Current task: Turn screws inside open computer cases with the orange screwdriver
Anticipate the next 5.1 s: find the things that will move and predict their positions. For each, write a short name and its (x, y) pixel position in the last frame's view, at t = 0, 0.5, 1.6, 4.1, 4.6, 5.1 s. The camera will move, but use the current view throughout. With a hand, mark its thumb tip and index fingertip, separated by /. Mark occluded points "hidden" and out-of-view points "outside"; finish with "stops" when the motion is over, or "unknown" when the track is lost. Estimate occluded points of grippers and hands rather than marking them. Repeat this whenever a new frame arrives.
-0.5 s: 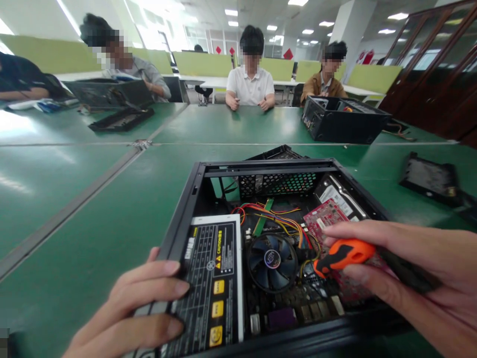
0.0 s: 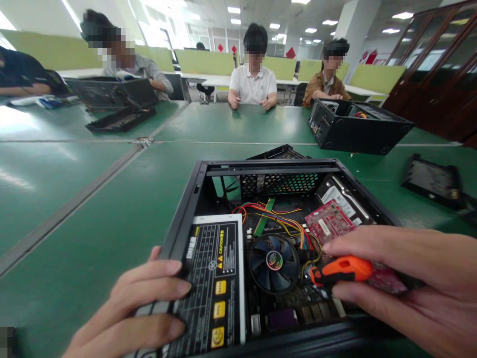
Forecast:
orange and black screwdriver: hidden hidden (271, 286) outside (235, 263) (310, 291)

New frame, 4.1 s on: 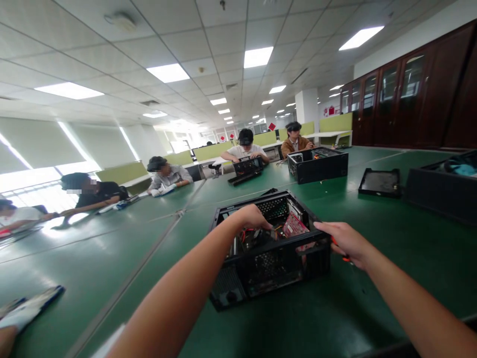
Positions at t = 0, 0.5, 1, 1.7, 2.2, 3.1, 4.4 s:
orange and black screwdriver: (341, 251) (242, 254) (281, 259) (280, 254) (268, 255) (266, 251) (269, 256)
open computer case with black fan and black-labelled power supply: (268, 249) (169, 241) (137, 255) (95, 273) stops
left hand: (272, 230)/(263, 231) (226, 238)/(220, 239) unknown
right hand: (311, 225)/(310, 237) (219, 226)/(222, 225) (262, 236)/(260, 236) (277, 245)/(277, 251) (269, 271)/(269, 270) (269, 268)/(268, 263) (272, 275)/(267, 261)

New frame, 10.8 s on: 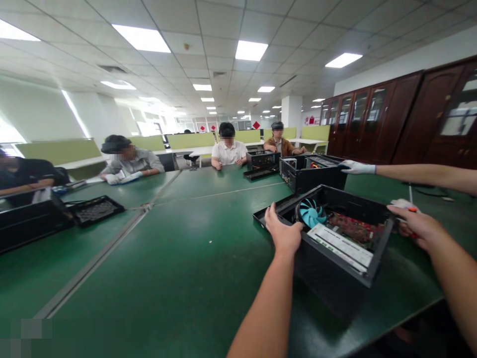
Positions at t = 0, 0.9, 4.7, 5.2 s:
orange and black screwdriver: (408, 212) (354, 266) hidden hidden
open computer case with teal fan and white-labelled power supply: (341, 244) (246, 267) hidden hidden
teal cooling fan: (312, 213) (229, 227) (241, 266) (241, 266)
left hand: (296, 225)/(273, 203) (228, 247)/(240, 209) unknown
right hand: (386, 204)/(396, 217) (334, 263)/(333, 249) unknown

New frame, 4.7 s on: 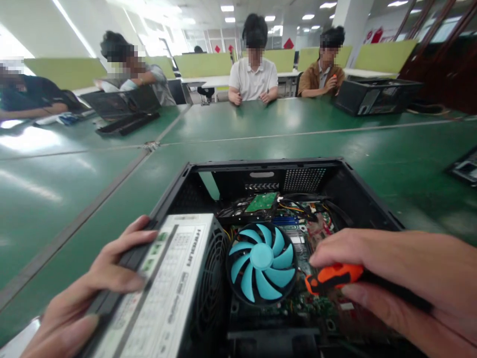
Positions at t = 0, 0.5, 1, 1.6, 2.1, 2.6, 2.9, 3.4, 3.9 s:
orange and black screwdriver: hidden hidden (249, 291) (219, 317) (218, 199) (218, 215) (223, 212) hidden outside
open computer case with teal fan and white-labelled power supply: hidden hidden (244, 271) (237, 278) (245, 284) (253, 284) (257, 280) (278, 297) (274, 285)

